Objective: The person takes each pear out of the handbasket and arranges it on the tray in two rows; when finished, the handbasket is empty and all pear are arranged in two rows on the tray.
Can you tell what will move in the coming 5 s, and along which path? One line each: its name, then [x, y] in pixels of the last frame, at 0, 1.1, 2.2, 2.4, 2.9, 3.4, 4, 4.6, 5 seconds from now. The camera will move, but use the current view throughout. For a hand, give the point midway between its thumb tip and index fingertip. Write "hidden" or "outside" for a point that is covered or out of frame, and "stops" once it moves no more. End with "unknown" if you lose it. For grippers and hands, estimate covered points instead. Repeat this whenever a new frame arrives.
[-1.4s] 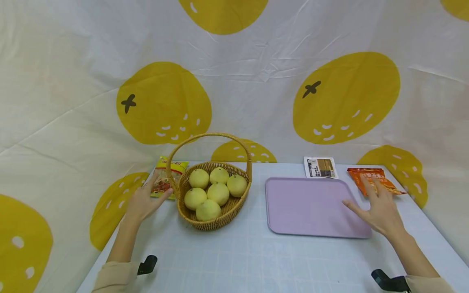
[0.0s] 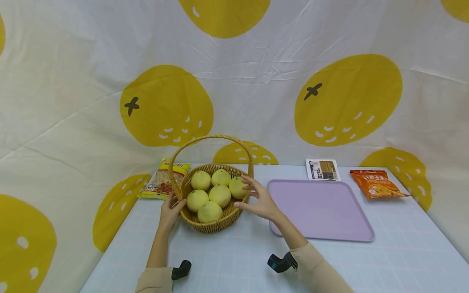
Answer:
yellow pear: [210, 212] [208, 213] [212, 207] [220, 204] [247, 198] [268, 189] [277, 185] stops
right hand: [238, 191] [199, 212] [211, 203] [220, 199] [247, 193] [268, 185] [277, 180] stops

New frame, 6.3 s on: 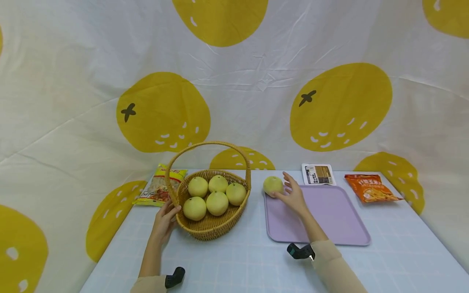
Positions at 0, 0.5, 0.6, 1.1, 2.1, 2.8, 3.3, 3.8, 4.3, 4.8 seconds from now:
right hand: [278, 183] [266, 186] [262, 188] [244, 199] [223, 194] [221, 186] [227, 183] [228, 198] [225, 198] [230, 192]

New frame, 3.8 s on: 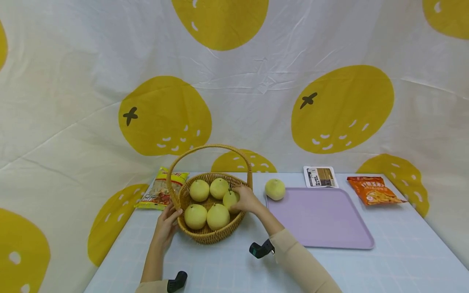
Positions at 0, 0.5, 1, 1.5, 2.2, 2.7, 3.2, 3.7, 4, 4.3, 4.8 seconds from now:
yellow pear: [232, 200] [229, 202] [233, 196] [247, 203] [276, 203] [293, 199] [302, 196] [303, 193] [300, 192] [298, 190] [296, 190]
right hand: [229, 201] [226, 201] [232, 195] [246, 200] [277, 201] [295, 197] [305, 193] [306, 190] [303, 189] stops

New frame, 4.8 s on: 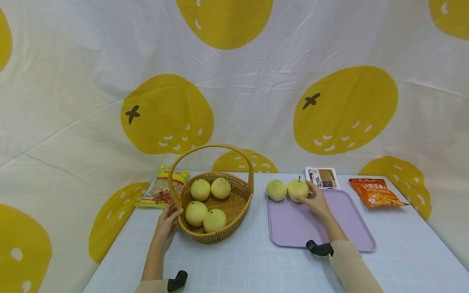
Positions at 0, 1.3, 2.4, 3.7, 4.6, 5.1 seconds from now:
yellow pear: [215, 221] [215, 221] [215, 221] [215, 221] [214, 221] [212, 211]
right hand: [303, 189] [299, 196] [252, 205] [211, 212] [207, 220] [209, 204]

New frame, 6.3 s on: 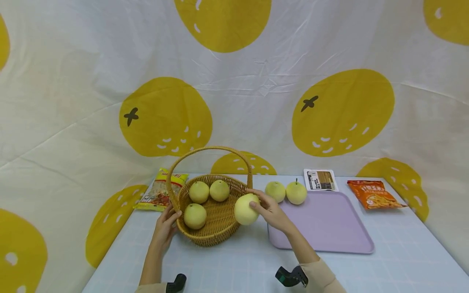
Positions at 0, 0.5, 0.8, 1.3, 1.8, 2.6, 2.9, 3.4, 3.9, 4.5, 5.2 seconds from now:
yellow pear: [247, 209] [282, 207] [296, 205] [313, 204] [322, 201] [322, 196] [320, 194] stops
right hand: [248, 198] [285, 198] [299, 197] [317, 196] [326, 193] [326, 188] [325, 187] [322, 185] [325, 188] [328, 189] [324, 196]

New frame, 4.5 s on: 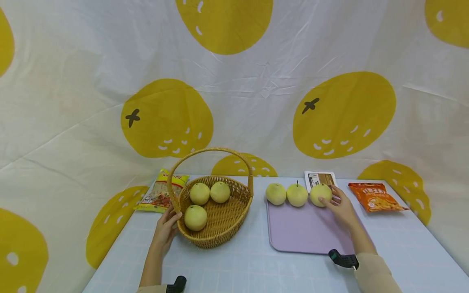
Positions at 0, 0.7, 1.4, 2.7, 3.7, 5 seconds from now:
right hand: [329, 191] [325, 198] [307, 205] [255, 211] [218, 210] [194, 216]

